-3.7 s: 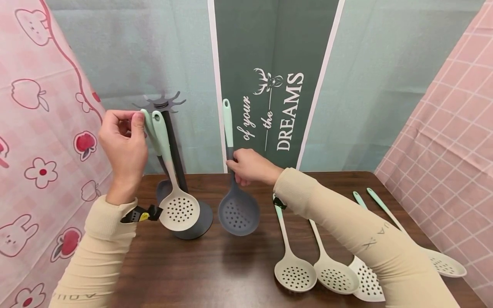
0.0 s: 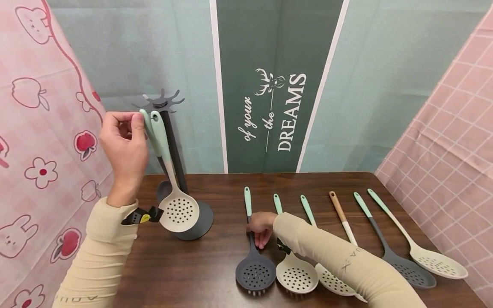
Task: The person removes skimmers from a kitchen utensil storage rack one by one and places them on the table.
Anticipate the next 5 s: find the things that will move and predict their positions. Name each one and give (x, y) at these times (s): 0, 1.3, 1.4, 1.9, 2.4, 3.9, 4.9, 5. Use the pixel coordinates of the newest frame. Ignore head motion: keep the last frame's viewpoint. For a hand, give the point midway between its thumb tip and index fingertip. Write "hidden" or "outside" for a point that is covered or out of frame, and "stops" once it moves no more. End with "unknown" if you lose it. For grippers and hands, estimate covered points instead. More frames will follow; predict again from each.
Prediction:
cream skimmer with mint handle: (171, 176) (171, 176) (171, 176) (171, 176) (171, 176) (171, 176) (183, 176) (183, 176)
right hand: (256, 240) (257, 240) (256, 240) (255, 237) (247, 221) (216, 182) (187, 179) (186, 180)

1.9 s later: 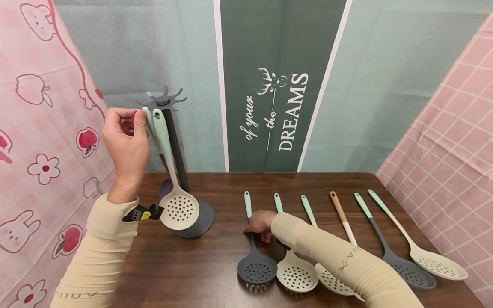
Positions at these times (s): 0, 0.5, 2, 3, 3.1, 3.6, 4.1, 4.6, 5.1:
cream skimmer with mint handle: (173, 175) (173, 175) (173, 175) (185, 175) (186, 174) (190, 172) (194, 169) stops
right hand: (255, 236) (248, 220) (218, 180) (189, 178) (188, 178) (187, 180) (194, 178) (196, 176) (198, 175)

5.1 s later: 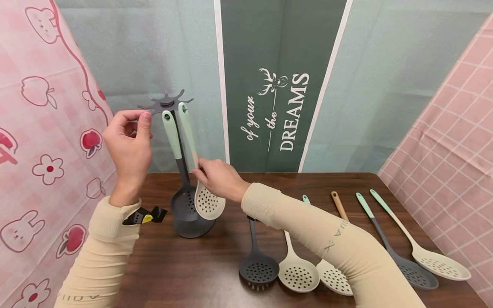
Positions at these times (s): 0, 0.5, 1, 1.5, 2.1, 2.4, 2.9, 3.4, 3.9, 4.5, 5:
cream skimmer with mint handle: (196, 166) (198, 167) (201, 167) (208, 166) (217, 160) (220, 162) (224, 172) (224, 194) (220, 218) (218, 234) (219, 238)
right hand: (199, 175) (201, 177) (205, 178) (210, 176) (218, 168) (221, 168) (224, 174) (226, 193) (222, 216) (220, 230) (221, 236)

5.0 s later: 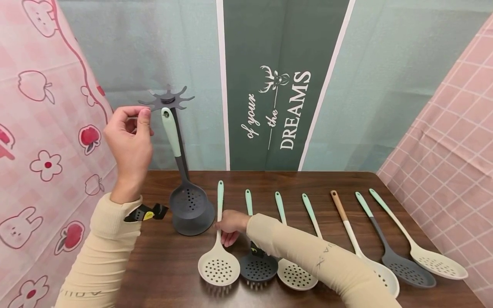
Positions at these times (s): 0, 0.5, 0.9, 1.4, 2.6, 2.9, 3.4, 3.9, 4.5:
left hand: (150, 106) (150, 107) (151, 107) (150, 106) (144, 112) (147, 122) (174, 143) (182, 153) (180, 151)
right hand: (221, 234) (221, 238) (220, 241) (220, 243) (226, 200) (223, 177) (212, 129) (195, 102) (193, 105)

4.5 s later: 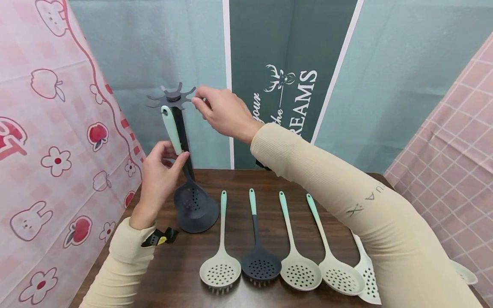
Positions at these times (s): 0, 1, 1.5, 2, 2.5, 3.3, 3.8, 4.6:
dark gray skimmer with mint handle: (185, 167) (173, 166) (170, 163) (167, 161) (164, 158) (148, 161) (143, 169) (147, 194)
left hand: (184, 150) (172, 147) (170, 146) (166, 143) (163, 140) (146, 143) (143, 148) (150, 168)
right hand: (197, 104) (196, 87) (199, 100) (198, 102) (199, 101) (198, 104) stops

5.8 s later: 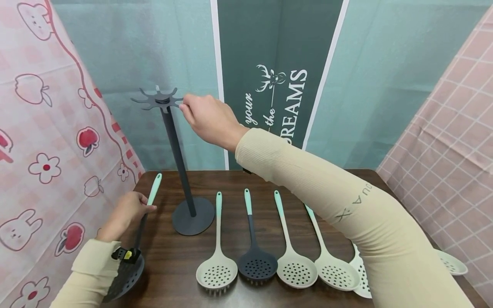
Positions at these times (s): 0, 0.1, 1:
left hand: (152, 211) (153, 213) (153, 224)

